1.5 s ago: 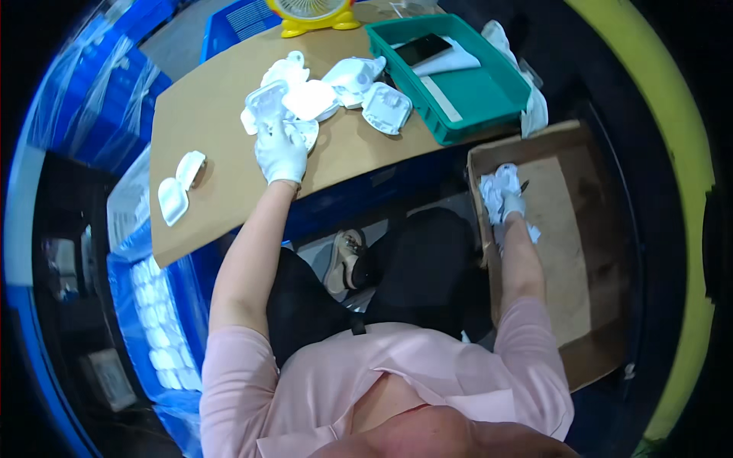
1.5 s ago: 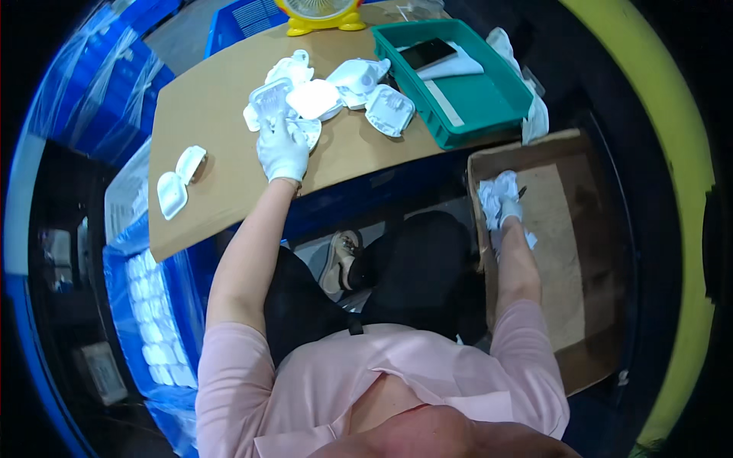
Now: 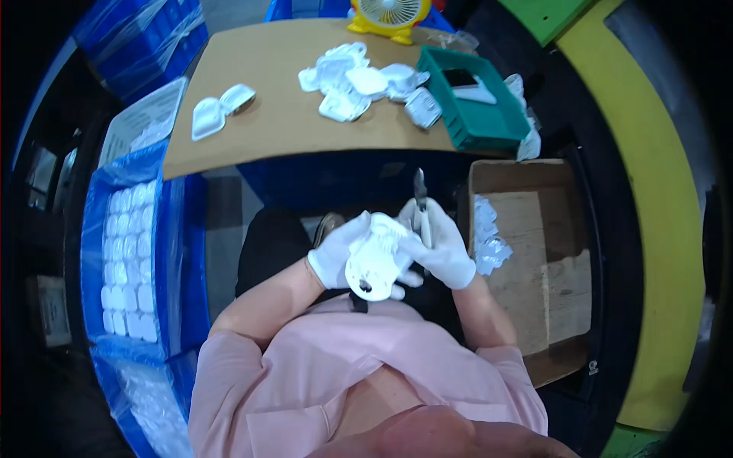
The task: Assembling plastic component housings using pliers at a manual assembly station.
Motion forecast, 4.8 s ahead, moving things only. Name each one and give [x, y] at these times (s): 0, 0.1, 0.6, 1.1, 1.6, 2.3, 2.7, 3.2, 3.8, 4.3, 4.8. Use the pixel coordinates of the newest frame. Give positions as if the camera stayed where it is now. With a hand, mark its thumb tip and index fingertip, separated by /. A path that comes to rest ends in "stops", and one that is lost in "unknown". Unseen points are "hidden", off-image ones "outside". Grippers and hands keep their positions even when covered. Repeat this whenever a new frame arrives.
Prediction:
white-handled cutting pliers: [423, 208] [401, 208] [365, 274] [367, 280] [362, 279] [417, 253] [498, 240] [497, 263] [511, 260] [504, 248] [528, 260]
white plastic housing: [376, 259] [360, 258] [325, 231] [339, 238] [348, 237] [320, 86] [319, 82] [317, 78] [339, 77] hidden hidden
small white plastic cover: hidden hidden hidden hidden hidden hidden hidden hidden hidden [491, 246] [509, 252]
left hand: [365, 208]/[416, 232] [349, 217]/[397, 223] [317, 216]/[352, 180] [354, 255]/[369, 197] [369, 258]/[372, 213] [339, 94]/[310, 81] [335, 89]/[302, 78] [331, 90]/[301, 70] [353, 90]/[320, 76] [339, 97]/[309, 91] [344, 106]/[315, 98]
right hand: [403, 246]/[407, 218] [387, 240]/[390, 206] [384, 288]/[368, 254] [389, 289]/[370, 266] [381, 285]/[370, 275] [419, 268]/[421, 246] [484, 247]/[487, 244] [489, 260]/[492, 262] [497, 259]/[503, 264] [493, 255]/[492, 261] [510, 258]/[516, 253]

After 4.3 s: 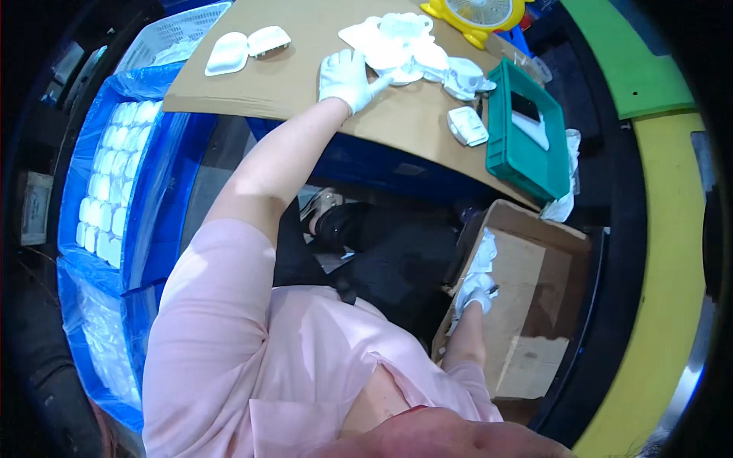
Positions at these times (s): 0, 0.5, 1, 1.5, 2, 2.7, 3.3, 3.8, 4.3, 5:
white-handled cutting pliers: [490, 290] [508, 316] [429, 231] [497, 302] [476, 319] [474, 320] [498, 320] [362, 310] [359, 303] [353, 303]
small white plastic cover: [479, 283] [494, 301] [409, 235] [283, 69] [275, 68] stops
white plastic housing: hidden hidden hidden hidden hidden [480, 293] [483, 298] [371, 255] [337, 257] [344, 267]
left hand: [392, 77]/[361, 57] [393, 89]/[364, 67] [398, 250]/[409, 214] [278, 57]/[261, 34] [349, 122]/[360, 85] [379, 129]/[377, 88] [370, 142]/[371, 100] [386, 245]/[414, 267] [338, 262]/[390, 216] [345, 285]/[400, 240]
right hand: [477, 292]/[473, 296] [492, 306]/[500, 303] [407, 243]/[420, 232] [480, 296]/[488, 294] [461, 316]/[462, 318] [460, 310]/[461, 313] [492, 309]/[497, 308] [377, 303]/[372, 295] [370, 315]/[368, 286] [361, 315]/[360, 291]

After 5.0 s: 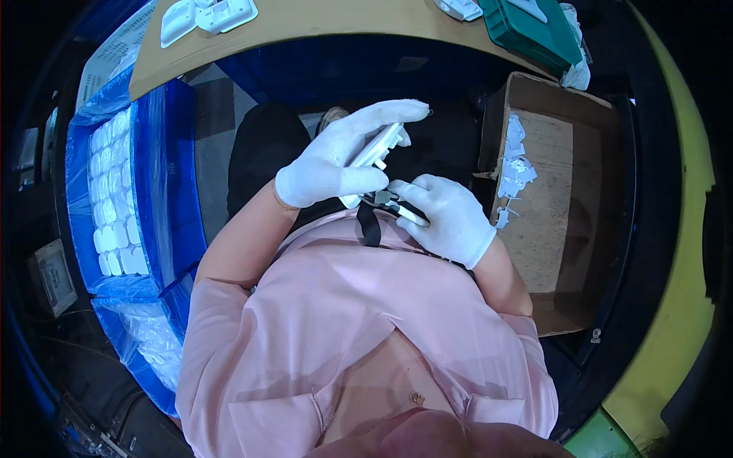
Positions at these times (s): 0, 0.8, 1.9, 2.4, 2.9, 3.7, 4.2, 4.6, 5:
white-handled cutting pliers: [393, 205] [395, 201] [541, 177] [512, 164] [554, 205] [498, 177] [410, 145] [427, 145] [388, 178]
white plastic housing: [371, 159] [384, 160] outside outside stops
white plastic housing: hidden hidden hidden [508, 181] [537, 210] [480, 140] [347, 138] [339, 125] [335, 123]
left hand: [378, 179]/[423, 112] [391, 188]/[419, 135] outside outside [402, 2]/outside [389, 174]/[382, 120] [325, 117]/[361, 84] [285, 85]/[369, 60] [336, 108]/[356, 62]
right hand: [406, 216]/[397, 190] [399, 201]/[392, 190] [522, 180]/[524, 172] [511, 178]/[516, 170] [541, 213]/[550, 213] [506, 176]/[499, 154] [420, 188]/[378, 152] [449, 183]/[398, 148] [413, 208]/[403, 156]

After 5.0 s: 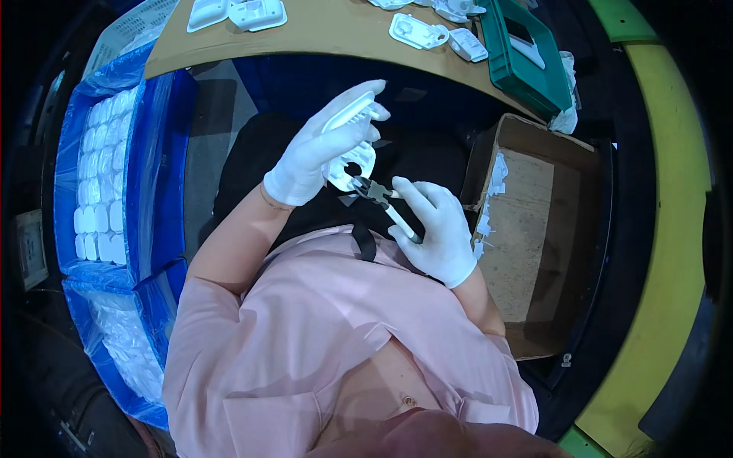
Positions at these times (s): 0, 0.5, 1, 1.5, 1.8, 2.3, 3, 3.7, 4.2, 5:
white-handled cutting pliers: [385, 199] [391, 199] [382, 204] [390, 214] [385, 212] [377, 212] [427, 196] [516, 208] [509, 178] [522, 172]
white plastic housing: [349, 140] [345, 143] [362, 147] [374, 153] [373, 156] [372, 157] [389, 45] outside stops
left hand: [357, 125]/[375, 87] [354, 128]/[378, 94] [367, 167]/[398, 111] [391, 192]/[407, 129] [389, 192]/[402, 132] [383, 187]/[394, 136] [394, 44]/[353, 18] [370, 22]/outside [361, 23]/[350, 5] [366, 23]/[355, 3]
right hand: [404, 230]/[402, 180] [409, 229]/[408, 181] [405, 231]/[397, 188] [404, 229]/[395, 197] [404, 223]/[387, 197] [392, 222]/[380, 204] [426, 219]/[432, 191] [499, 204]/[502, 204] [494, 179]/[493, 182] [505, 175]/[513, 175]

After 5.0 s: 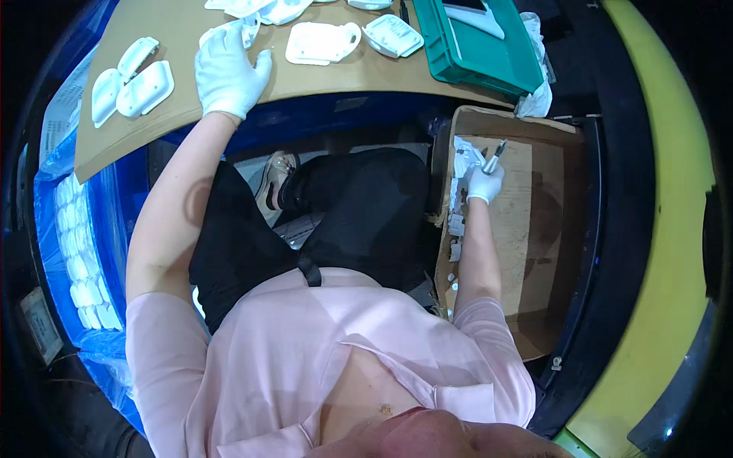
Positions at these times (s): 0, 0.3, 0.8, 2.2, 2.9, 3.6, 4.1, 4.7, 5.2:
white-handled cutting pliers: [495, 158] [514, 175] [381, 259] [307, 283] [309, 282] [310, 269] [330, 256] [338, 239] [389, 179]
white plastic housing: [234, 33] [227, 36] [203, 65] [203, 65] [203, 65] [203, 65] [203, 65] hidden hidden
white plastic housing: [470, 158] [498, 169] [340, 275] [269, 247] [275, 243] [254, 235] [246, 201] [225, 39] [233, 14]
left hand: [262, 48]/[243, 30] [264, 50]/[236, 23] [332, 261]/[359, 230] [267, 285]/[293, 206] [286, 268]/[297, 209] [259, 251]/[277, 184] [237, 198]/[252, 139] [247, 51]/[199, 26] [258, 21]/outside
right hand: [475, 165]/[484, 162] [504, 183]/[520, 179] [377, 268]/[376, 240] [330, 301]/[316, 275] [332, 296]/[317, 274] [332, 287]/[317, 271] [342, 281]/[332, 255] [350, 268]/[346, 254] [388, 219]/[397, 202]

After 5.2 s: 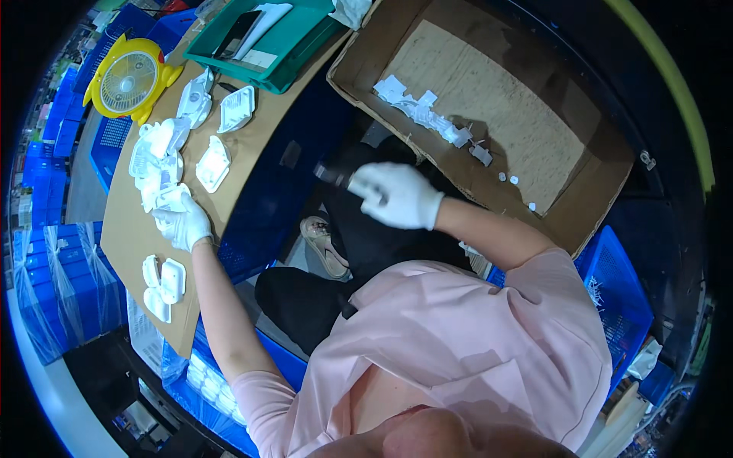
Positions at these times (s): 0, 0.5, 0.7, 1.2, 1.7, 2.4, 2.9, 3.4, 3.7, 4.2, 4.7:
white-handled cutting pliers: [340, 179] [471, 130] [479, 111] [526, 100] [482, 95] [457, 102] [465, 116] [467, 100] [463, 117] [468, 80] [479, 101]
white plastic sprue scrap: [481, 153] [461, 139] [465, 134] [500, 112] [459, 99] [428, 102] stops
white plastic sprue scrap: hidden hidden hidden hidden hidden hidden [461, 136] [459, 133] [460, 130] [446, 98] [463, 118]
left hand: [183, 190]/[151, 209] [174, 205]/[153, 228] [179, 200]/[159, 218] [182, 199]/[161, 215] [186, 204]/[165, 212] [184, 210]/[167, 215] [186, 212]/[170, 218] stops
right hand: [370, 202]/[365, 184] [465, 141]/[466, 143] [469, 124]/[469, 124] [511, 116]/[510, 110] [476, 113]/[478, 102] [450, 121]/[453, 119] [456, 113]/[456, 117] [456, 110]/[457, 111] [454, 114]/[452, 118] [455, 96]/[454, 95] [466, 115]/[469, 114]

